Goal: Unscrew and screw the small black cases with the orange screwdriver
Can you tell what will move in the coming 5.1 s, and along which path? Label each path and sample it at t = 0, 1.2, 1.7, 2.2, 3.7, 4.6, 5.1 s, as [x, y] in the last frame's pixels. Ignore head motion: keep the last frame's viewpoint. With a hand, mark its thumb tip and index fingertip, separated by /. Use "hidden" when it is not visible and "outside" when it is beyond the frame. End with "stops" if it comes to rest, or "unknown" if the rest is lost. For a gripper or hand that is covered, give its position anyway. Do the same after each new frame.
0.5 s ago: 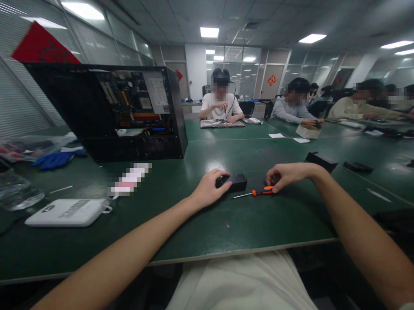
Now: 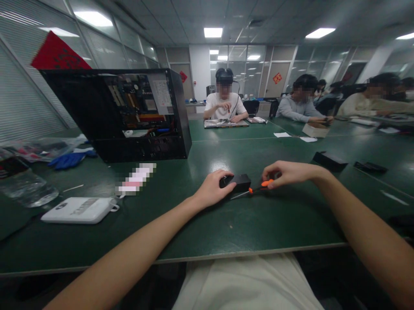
orange-handled screwdriver: [254, 189] [256, 166] [243, 169] [246, 169] [244, 172] [245, 171] [244, 178]
small black case with green circuit board: [235, 185] [243, 190] [243, 190] [242, 190] [245, 191] [244, 193] [244, 194]
flat black case lid: [235, 179] [243, 185] [243, 185] [242, 185] [244, 186] stops
left hand: [236, 184]/[235, 177] [242, 192]/[244, 183] [241, 195]/[242, 183] [239, 197]/[241, 182] [247, 192]/[245, 184] [246, 195]/[247, 185] [245, 195]/[248, 186]
right hand: [269, 189]/[265, 185] [267, 152]/[259, 147] [246, 163]/[240, 162] [246, 168]/[237, 171] [244, 170]/[234, 172] [245, 170]/[235, 172] [243, 177]/[232, 176]

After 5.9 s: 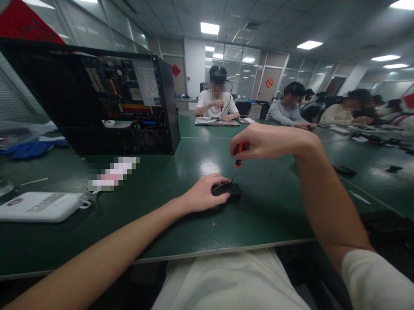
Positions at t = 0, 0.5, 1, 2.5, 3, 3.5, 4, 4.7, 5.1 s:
orange-handled screwdriver: [238, 163] [238, 164] [236, 163] [260, 166] [260, 170] [261, 169] [262, 170] [267, 180] [270, 199]
right hand: [240, 158]/[234, 161] [236, 159]/[232, 162] [236, 159]/[228, 162] [258, 153]/[255, 152] [263, 157]/[259, 156] [265, 157]/[260, 157] [266, 157]/[261, 158] [267, 181]/[271, 183] [271, 203]/[274, 198]

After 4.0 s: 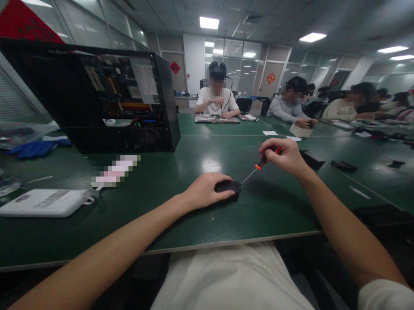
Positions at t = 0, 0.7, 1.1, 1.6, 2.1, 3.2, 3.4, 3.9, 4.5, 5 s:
orange-handled screwdriver: [259, 165] [265, 176] [268, 194] [275, 184] [271, 186] [270, 193] [269, 196] [268, 191] [260, 194] [257, 191]
right hand: [264, 153]/[259, 153] [265, 177]/[269, 178] [268, 198]/[272, 193] [278, 188]/[282, 184] [272, 190]/[277, 186] [273, 195]/[280, 195] [270, 199]/[278, 199] [270, 194]/[275, 194] [255, 200]/[265, 202] [253, 197]/[261, 197]

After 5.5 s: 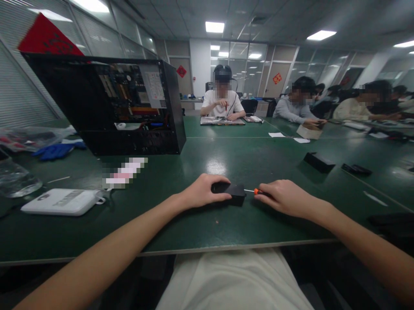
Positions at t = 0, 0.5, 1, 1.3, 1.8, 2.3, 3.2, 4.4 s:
orange-handled screwdriver: [258, 191] [259, 184] [260, 183] [261, 185] [266, 182] [262, 183] [244, 185] [240, 185]
left hand: [232, 198]/[231, 186] [226, 194]/[225, 184] [225, 194]/[225, 185] [225, 194]/[226, 184] [226, 195]/[228, 187] [226, 196]/[229, 187] [224, 194]/[224, 184] [222, 198]/[224, 187]
right hand: [257, 197]/[263, 199] [256, 190]/[263, 190] [258, 189]/[264, 188] [260, 190]/[266, 190] [265, 189]/[272, 188] [261, 189]/[266, 188] [247, 191]/[240, 185] [244, 190]/[239, 185]

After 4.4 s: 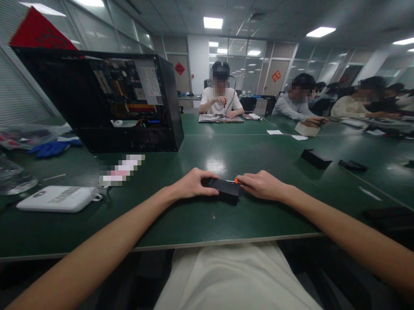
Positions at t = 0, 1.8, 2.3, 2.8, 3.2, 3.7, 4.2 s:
small black case with green circuit board: [224, 191] [222, 192] [222, 192] [222, 192] [222, 191] [227, 189] [352, 169]
flat black case lid: [224, 185] [209, 174] [209, 174] [208, 175] [208, 174] [206, 173] [207, 170]
left hand: [219, 194]/[221, 184] [204, 167]/[204, 168] [203, 170]/[204, 170] [202, 170]/[203, 172] [205, 173]/[204, 174] [202, 168]/[202, 170] [206, 167]/[206, 168]

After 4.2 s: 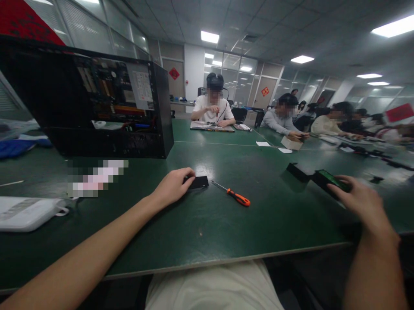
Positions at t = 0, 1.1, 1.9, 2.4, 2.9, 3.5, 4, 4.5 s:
small black case with green circuit board: [331, 184] [324, 195] stops
flat black case lid: [197, 182] [212, 185] [218, 195] [243, 173] [344, 176] [330, 181] stops
left hand: [195, 178]/[195, 179] [206, 189]/[208, 182] [208, 184]/[209, 185] [203, 176]/[205, 181] [210, 185]/[211, 192] [216, 197]/[217, 203] [213, 194]/[215, 199] [213, 193]/[214, 199]
right hand: [327, 184]/[332, 180] [224, 180]/[220, 179] [217, 185]/[205, 188] [245, 172]/[235, 168] [337, 177]/[341, 172] [328, 187]/[332, 187] stops

